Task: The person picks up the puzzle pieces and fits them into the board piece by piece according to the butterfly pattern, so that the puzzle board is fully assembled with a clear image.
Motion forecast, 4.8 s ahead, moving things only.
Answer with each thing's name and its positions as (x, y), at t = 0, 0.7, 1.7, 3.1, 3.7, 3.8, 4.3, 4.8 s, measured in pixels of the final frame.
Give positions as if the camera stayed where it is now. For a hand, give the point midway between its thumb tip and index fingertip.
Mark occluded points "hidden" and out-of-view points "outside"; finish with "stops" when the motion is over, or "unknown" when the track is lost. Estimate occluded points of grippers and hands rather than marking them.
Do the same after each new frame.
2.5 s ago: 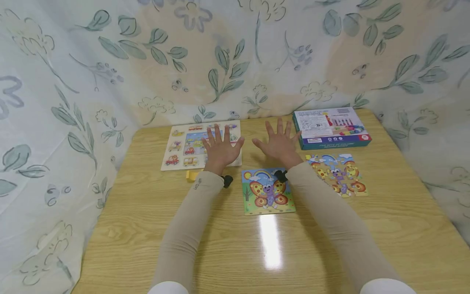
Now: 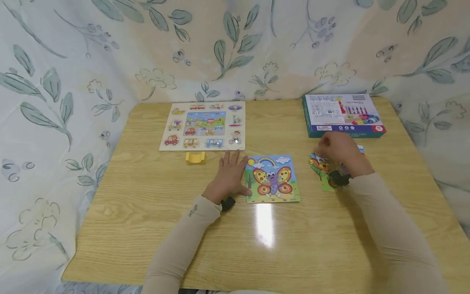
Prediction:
sun corner puzzle piece: (316, 154) (313, 143) (253, 161) (254, 160) (257, 159) (258, 158) (255, 162) (255, 162)
right hand: (320, 149) (311, 145) (255, 161) (254, 157) (253, 156) (254, 154) (316, 156) (327, 167)

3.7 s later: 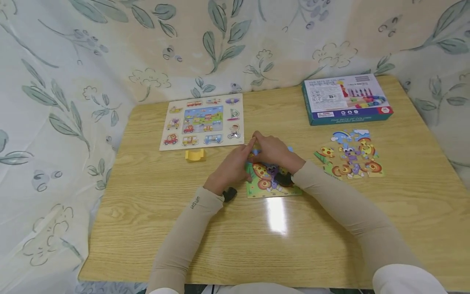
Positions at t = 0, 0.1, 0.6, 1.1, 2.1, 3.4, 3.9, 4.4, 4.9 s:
tree and yellow wing puzzle piece: (325, 154) (325, 154) (325, 154) (322, 152) (317, 146) (255, 168) stops
right hand: (252, 150) (253, 148) (317, 146) (329, 157) (319, 147) (262, 168) stops

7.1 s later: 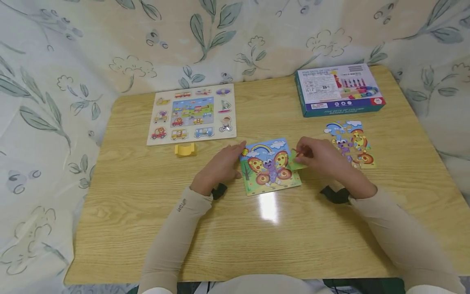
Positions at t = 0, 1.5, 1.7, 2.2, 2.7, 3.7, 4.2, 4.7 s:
green grass corner puzzle piece: (297, 161) (256, 181) stops
rainbow puzzle piece: (334, 128) (334, 128) (334, 128) (334, 128) (330, 128) (322, 128) (259, 149) (261, 149)
right hand: (298, 158) (261, 177) (258, 178) (261, 179) (314, 137) (327, 128) (265, 149) (263, 146)

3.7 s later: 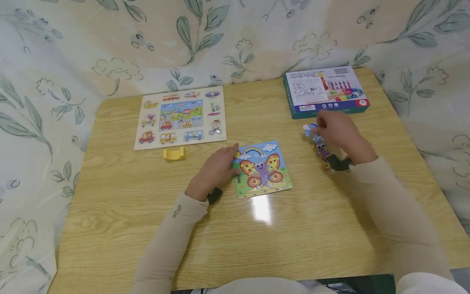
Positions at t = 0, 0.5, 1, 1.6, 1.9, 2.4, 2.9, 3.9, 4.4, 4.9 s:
rainbow puzzle piece: (311, 130) (248, 152) (251, 151) (253, 152) (265, 154) stops
butterfly face puzzle piece: (320, 146) (320, 146) (320, 146) (320, 146) (320, 146) (321, 145) (294, 146) (263, 166) (262, 166) (268, 170)
right hand: (315, 130) (255, 151) (253, 148) (255, 149) (269, 141) (322, 147) (294, 145) (261, 163) (261, 162) (325, 161)

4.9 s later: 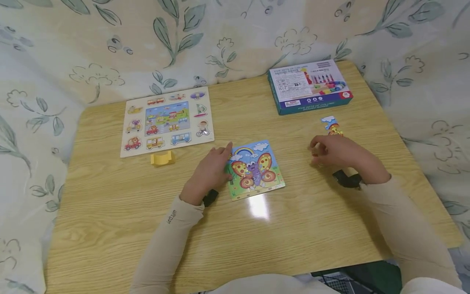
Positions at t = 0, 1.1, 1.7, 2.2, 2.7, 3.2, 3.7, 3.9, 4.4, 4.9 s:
butterfly tail puzzle piece: hidden (321, 156) (316, 152) (317, 153) (257, 180) (254, 182) (255, 183) (254, 182) (254, 179) (256, 178)
right hand: (311, 156) (330, 160) (324, 158) (323, 157) (272, 173) (261, 178) (262, 176) (261, 175) (261, 169) (332, 116)

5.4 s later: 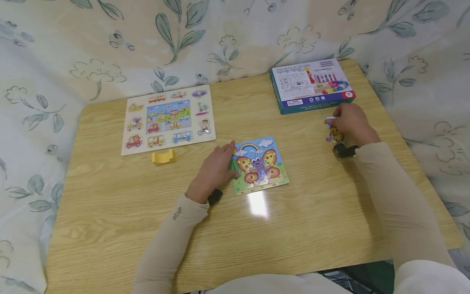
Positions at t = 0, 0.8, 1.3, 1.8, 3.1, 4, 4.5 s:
cloud corner puzzle piece: (330, 120) (283, 134) (266, 144) stops
yellow wing edge puzzle piece: (335, 135) (335, 135) (335, 135) (335, 135) (325, 135) (272, 156) (272, 156)
right hand: (334, 119) (285, 134) (269, 143) (269, 145) (330, 132) (275, 153) (275, 155)

